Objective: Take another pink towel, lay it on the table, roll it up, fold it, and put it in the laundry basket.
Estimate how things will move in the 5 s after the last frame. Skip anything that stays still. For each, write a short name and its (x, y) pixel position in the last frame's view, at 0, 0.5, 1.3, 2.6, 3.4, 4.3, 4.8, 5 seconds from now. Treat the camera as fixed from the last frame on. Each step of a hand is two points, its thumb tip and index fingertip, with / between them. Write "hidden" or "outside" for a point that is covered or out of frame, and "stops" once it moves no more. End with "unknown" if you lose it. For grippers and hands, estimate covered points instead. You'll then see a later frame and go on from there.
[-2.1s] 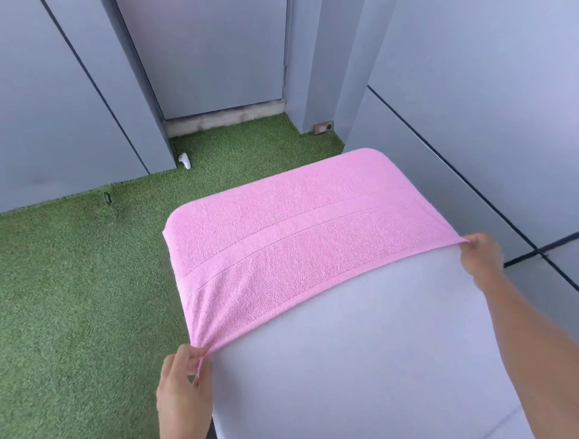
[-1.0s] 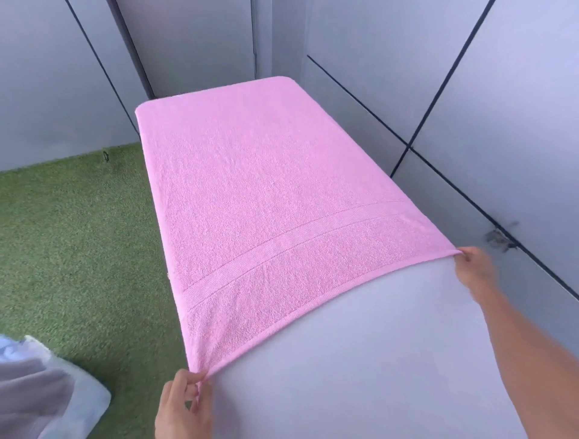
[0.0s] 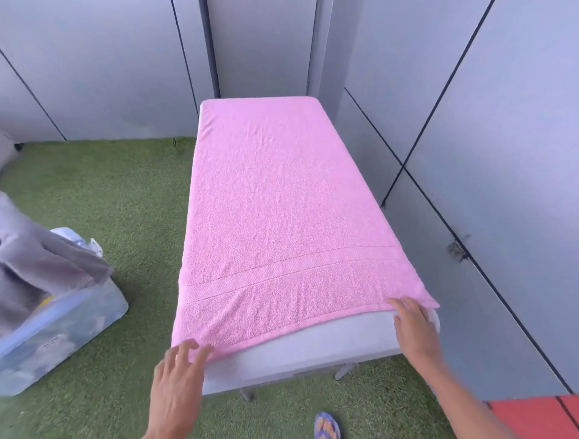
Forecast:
pink towel: (280, 204) (294, 197) (285, 200) (287, 189) stops
left hand: (195, 389)/(210, 357) (255, 366)/(258, 346) (193, 368)/(201, 358) (190, 364)/(192, 345) (184, 342)/(194, 339) (200, 343)/(195, 360) (191, 347)/(196, 342) (190, 376)/(196, 346)
right hand: (401, 322)/(390, 303) (402, 330)/(400, 318) (427, 336)/(413, 318) (415, 316)/(412, 305) (428, 306)/(422, 302) (435, 318)/(421, 304) (422, 304)/(420, 299) (423, 319)/(415, 304)

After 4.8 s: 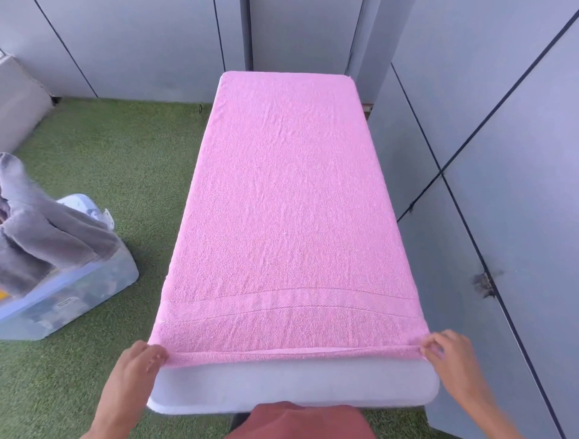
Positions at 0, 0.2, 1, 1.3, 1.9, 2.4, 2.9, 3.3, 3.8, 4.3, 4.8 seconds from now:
left hand: (161, 367)/(165, 365) (157, 395)/(166, 366) (159, 352)/(158, 343) (150, 383)/(161, 360) (145, 367)/(156, 362) (153, 370)/(162, 346) (154, 370)/(166, 346) (159, 361)/(163, 346) (147, 340)/(162, 336) (155, 336)/(146, 330) (139, 333)/(142, 330)
right hand: (424, 359)/(422, 355) (421, 377)/(415, 358) (425, 352)/(426, 343) (419, 371)/(418, 357) (434, 358)/(422, 354) (422, 370)/(418, 348) (441, 362)/(423, 347) (435, 367)/(421, 348) (432, 346)/(420, 341) (426, 343)/(420, 339) (416, 351)/(419, 335)

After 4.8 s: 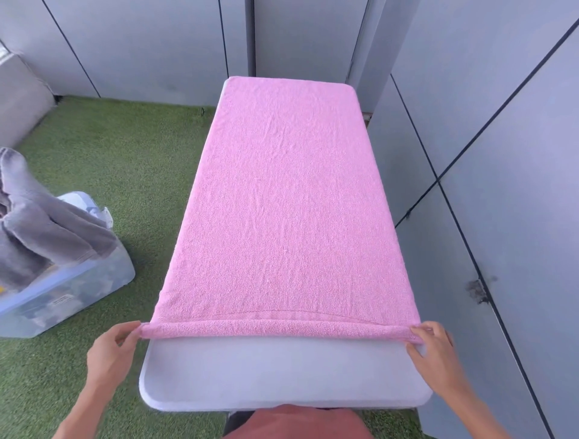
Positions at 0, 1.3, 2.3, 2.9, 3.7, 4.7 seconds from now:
left hand: (139, 328)/(142, 325) (158, 365)/(171, 339) (157, 353)/(173, 325) (169, 327)/(173, 318) (163, 329)/(176, 325) (166, 317)/(176, 320)
right hand: (412, 353)/(414, 337) (411, 354)/(412, 336) (420, 346)/(414, 330) (420, 340)/(416, 336) (422, 348)/(408, 342) (417, 337)/(405, 333)

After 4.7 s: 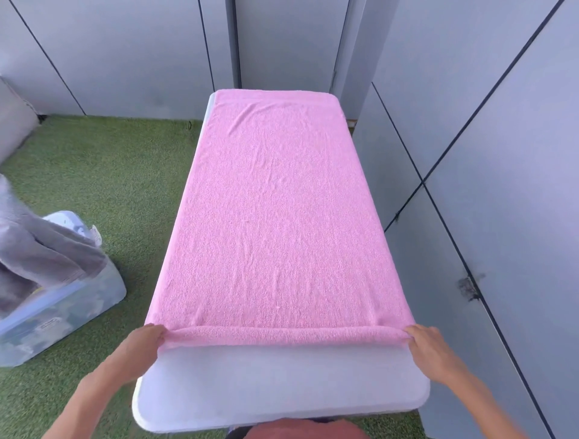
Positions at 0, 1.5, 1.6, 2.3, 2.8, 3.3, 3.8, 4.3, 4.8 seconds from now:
left hand: (158, 335)/(169, 336) (160, 356)/(172, 319) (160, 344)/(175, 311) (159, 334)/(168, 330) (158, 328)/(178, 321) (163, 327)/(172, 321) (157, 331)/(175, 325) (174, 339)/(178, 318) (168, 322)/(179, 315)
right hand: (410, 338)/(398, 335) (394, 342)/(396, 323) (397, 333)/(396, 318) (402, 333)/(398, 326) (403, 332)/(394, 323) (399, 332)/(391, 322) (396, 325)/(384, 305) (392, 337)/(387, 321) (392, 332)/(384, 314)

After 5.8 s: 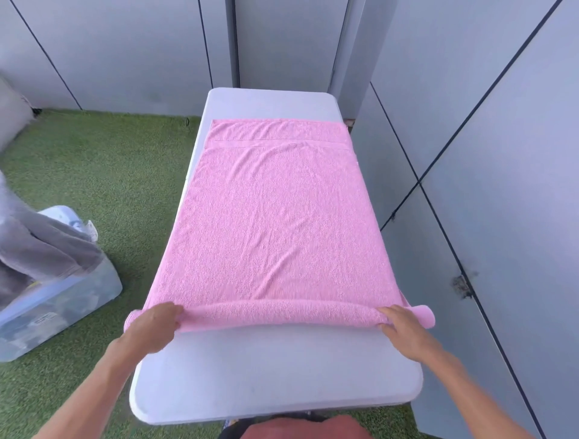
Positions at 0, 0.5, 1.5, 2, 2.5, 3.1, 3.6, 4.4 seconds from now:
pink towel: (279, 228) (280, 230) (281, 229) (282, 240) (281, 236) (279, 246) (279, 255) (280, 246)
left hand: (175, 316)/(181, 310) (193, 332)/(185, 307) (185, 320)/(196, 295) (182, 301)/(189, 277) (182, 311)/(199, 293) (202, 312)/(203, 298) (179, 310)/(198, 302) (180, 302)/(201, 287)
right hand: (380, 325)/(379, 317) (369, 344)/(378, 318) (377, 331)/(378, 304) (387, 320)/(387, 306) (381, 331)/(380, 310) (377, 330)/(380, 317) (385, 329)/(379, 312) (379, 323)/(380, 304)

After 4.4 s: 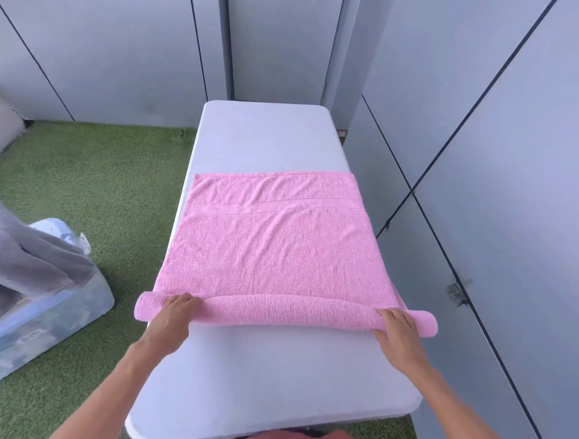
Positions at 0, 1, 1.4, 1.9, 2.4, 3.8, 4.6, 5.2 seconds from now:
pink towel: (278, 258) (281, 274) (280, 272) (279, 285) (279, 274) (283, 285) (282, 294) (284, 295)
left hand: (177, 316)/(199, 300) (181, 319)/(196, 310) (200, 332)/(203, 310) (187, 328)/(204, 311) (193, 344)/(199, 308) (200, 335)/(199, 299) (212, 343)/(211, 308) (205, 338)/(206, 297)
right hand: (378, 334)/(379, 314) (379, 332)/(374, 315) (370, 330)/(376, 302) (388, 336)/(374, 314) (376, 323)/(377, 300) (364, 324)/(372, 302) (366, 330)/(370, 301) (363, 330)/(369, 300)

